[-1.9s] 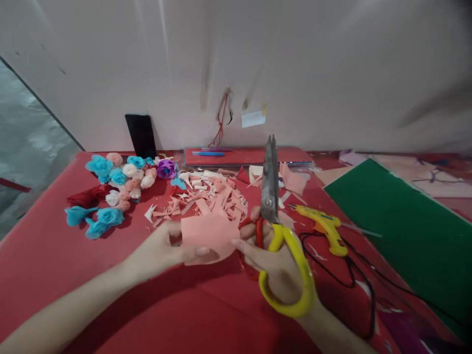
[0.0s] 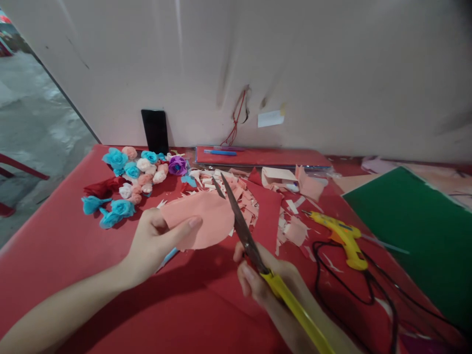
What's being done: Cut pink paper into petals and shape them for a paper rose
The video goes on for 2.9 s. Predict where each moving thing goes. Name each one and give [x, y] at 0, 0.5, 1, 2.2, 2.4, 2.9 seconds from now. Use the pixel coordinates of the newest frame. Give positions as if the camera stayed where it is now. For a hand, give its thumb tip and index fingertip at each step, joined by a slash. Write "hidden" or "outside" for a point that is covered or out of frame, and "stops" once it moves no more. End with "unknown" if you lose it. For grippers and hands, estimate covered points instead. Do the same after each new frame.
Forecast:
scissors with yellow and red handles: [260, 267] [259, 269] hidden [263, 235] [274, 223] [252, 229]
large pink paper petal: [199, 220] [194, 214] [194, 216] [201, 222] [210, 230] [215, 270]
left hand: [196, 218]/[165, 242] [191, 213]/[184, 233] [193, 217]/[197, 220] [200, 220]/[198, 230] [209, 226]/[210, 234] [209, 255]/[227, 232]

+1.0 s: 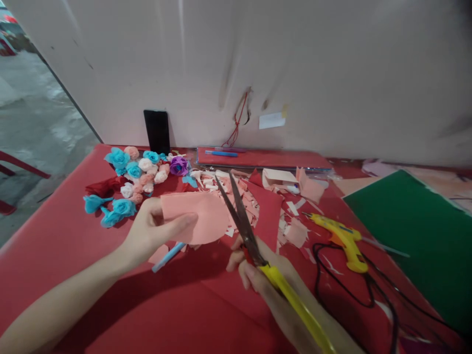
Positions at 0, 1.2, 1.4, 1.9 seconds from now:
scissors with yellow and red handles: hidden [264, 236] [275, 224] [253, 229]
large pink paper petal: [196, 216] [202, 222] [211, 230] [216, 270]
left hand: [194, 217]/[198, 220] [201, 220]/[200, 230] [210, 226]/[211, 234] [210, 254]/[229, 232]

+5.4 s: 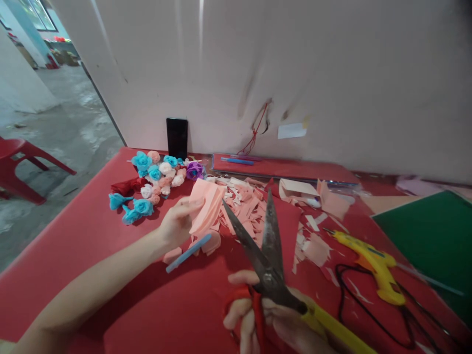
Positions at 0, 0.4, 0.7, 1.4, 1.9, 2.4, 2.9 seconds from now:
scissors with yellow and red handles: hidden [275, 289] [277, 290] [284, 292] [284, 293] [282, 293] [282, 297]
large pink paper petal: [206, 206] [207, 207] [207, 211] [205, 206] [206, 209] [208, 215] [208, 222]
left hand: [204, 200]/[200, 214] [206, 203]/[202, 215] [206, 207]/[201, 219] [206, 202]/[200, 211] [205, 203]/[201, 218] [204, 211]/[203, 228] [206, 217]/[187, 233]

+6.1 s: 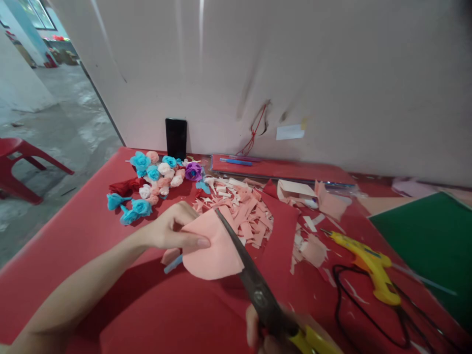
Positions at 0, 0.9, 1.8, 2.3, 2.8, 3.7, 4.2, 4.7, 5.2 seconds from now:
scissors with yellow and red handles: hidden hidden [281, 253] [259, 247] [262, 240] stops
large pink paper petal: [212, 247] hidden [218, 219] [229, 227] [233, 296] [249, 252] [213, 276] [205, 292] [185, 335]

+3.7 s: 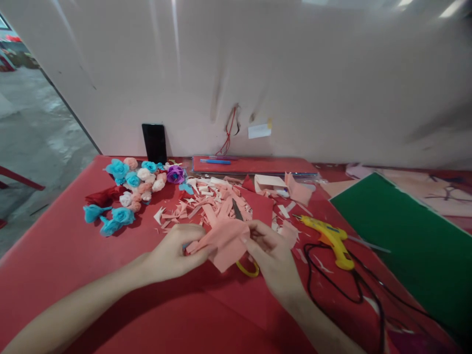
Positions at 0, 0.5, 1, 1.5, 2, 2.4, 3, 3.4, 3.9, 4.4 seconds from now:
large pink paper petal: [225, 243] [199, 273] [193, 289] [174, 333] [125, 274] [126, 277] [129, 280] [132, 280] stops
light blue pen: [171, 257] [171, 257] [171, 257] [171, 257] [169, 260] [169, 261] [171, 260] [171, 259] [165, 264] [157, 265]
right hand: [241, 233]/[237, 232] [212, 261]/[210, 262] [205, 275]/[205, 280] [176, 303]/[176, 311] [188, 246]/[182, 246] [187, 248]/[180, 246] [188, 247]/[183, 246] [189, 248]/[185, 245] [184, 254]/[180, 250] [176, 258]/[174, 259]

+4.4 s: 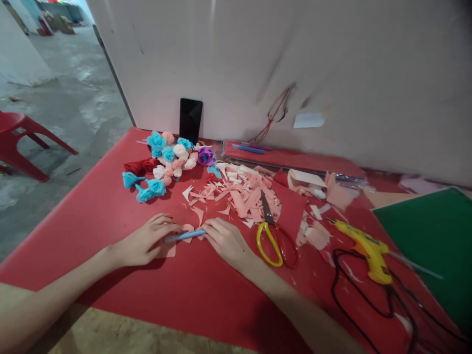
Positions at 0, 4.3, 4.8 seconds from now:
right hand: [203, 233]/[201, 233] [233, 244]/[231, 244] [241, 236]/[237, 236]

